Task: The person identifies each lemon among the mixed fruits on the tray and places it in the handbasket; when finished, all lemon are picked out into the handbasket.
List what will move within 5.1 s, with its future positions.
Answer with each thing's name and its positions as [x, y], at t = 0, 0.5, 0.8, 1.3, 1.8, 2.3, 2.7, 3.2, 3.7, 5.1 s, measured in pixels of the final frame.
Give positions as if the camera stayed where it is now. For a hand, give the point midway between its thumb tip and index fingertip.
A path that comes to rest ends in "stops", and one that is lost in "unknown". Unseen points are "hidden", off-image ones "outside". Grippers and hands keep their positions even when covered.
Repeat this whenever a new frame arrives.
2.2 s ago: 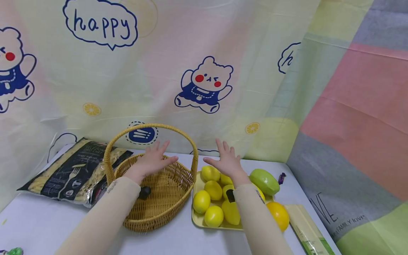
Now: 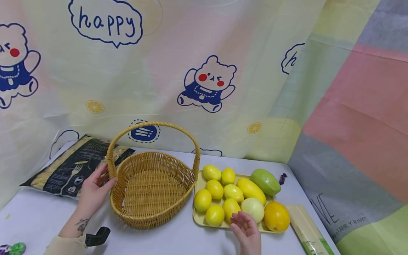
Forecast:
wicker handbasket: [153, 188] [150, 193] [146, 201] stops
yellow lemon: [215, 215] [215, 215] [215, 215] [215, 215] [209, 214] [208, 213] [213, 210] [210, 203] [178, 197] [136, 232]
left hand: [126, 165] [120, 170] [114, 178] [113, 179] [112, 180] [113, 179] [113, 179] [113, 173] stops
right hand: [235, 207] [232, 208] [230, 208] [221, 205] [211, 202] [208, 203] [213, 199] [214, 193] [182, 188] [159, 192]

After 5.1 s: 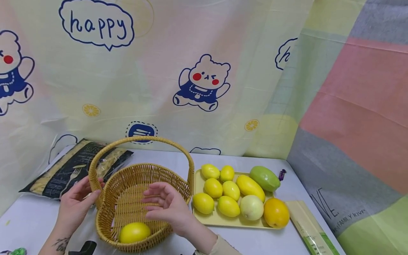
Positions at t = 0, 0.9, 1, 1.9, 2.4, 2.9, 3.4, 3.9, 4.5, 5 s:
yellow lemon: [203, 203] [203, 203] [203, 203] [201, 204] [204, 201] [194, 198] [157, 202] [131, 215] [125, 214] [125, 214]
right hand: [156, 193] [212, 186] [212, 187] [204, 193] [207, 189] [200, 182] [169, 187] [143, 201] [141, 195] [160, 188]

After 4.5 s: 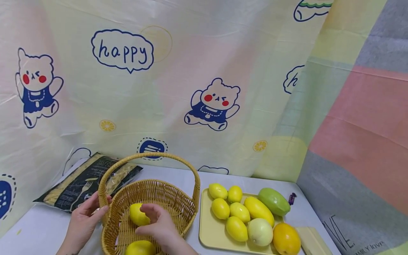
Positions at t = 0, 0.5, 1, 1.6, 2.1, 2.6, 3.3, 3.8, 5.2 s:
yellow lemon: [237, 229] [237, 229] [237, 229] [237, 229] [234, 226] [231, 229] [223, 230] [222, 227] [161, 217]
right hand: [148, 210] [168, 203] [206, 207] [237, 206] [237, 207] [234, 209] [222, 215] [222, 214] [165, 209]

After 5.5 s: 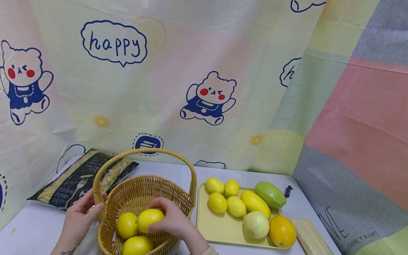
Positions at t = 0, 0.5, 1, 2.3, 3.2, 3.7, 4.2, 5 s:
yellow lemon: [151, 220] [169, 211] stops
yellow lemon: [217, 203] [217, 203] [217, 203] [217, 203] [207, 202] [207, 205] [207, 209] [214, 205]
right hand: [157, 208] [165, 198] [193, 195] [223, 187] [210, 191] [208, 194] [208, 197] [215, 193]

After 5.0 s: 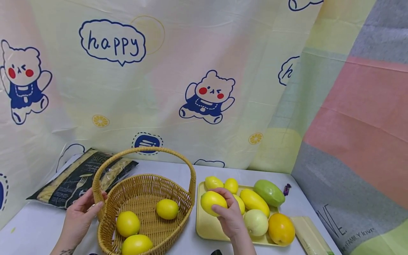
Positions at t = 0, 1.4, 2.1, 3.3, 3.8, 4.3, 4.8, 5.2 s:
yellow lemon: [214, 203] [159, 227] [150, 212] stops
yellow lemon: [239, 203] [239, 203] [239, 203] [239, 203] [233, 203] [228, 202] [223, 204] [220, 206]
right hand: [214, 191] [164, 209] [180, 202] [239, 185] [236, 185] [231, 188] [224, 190] [222, 193]

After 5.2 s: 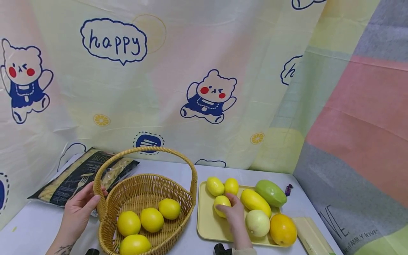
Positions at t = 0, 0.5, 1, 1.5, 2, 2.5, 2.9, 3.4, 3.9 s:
yellow lemon: [222, 206] [223, 203] [213, 205] [182, 222] [166, 224] [159, 229] stops
right hand: [223, 193] [224, 189] [213, 193] [184, 212] [169, 216] [164, 220] [162, 216] [172, 213] [193, 203]

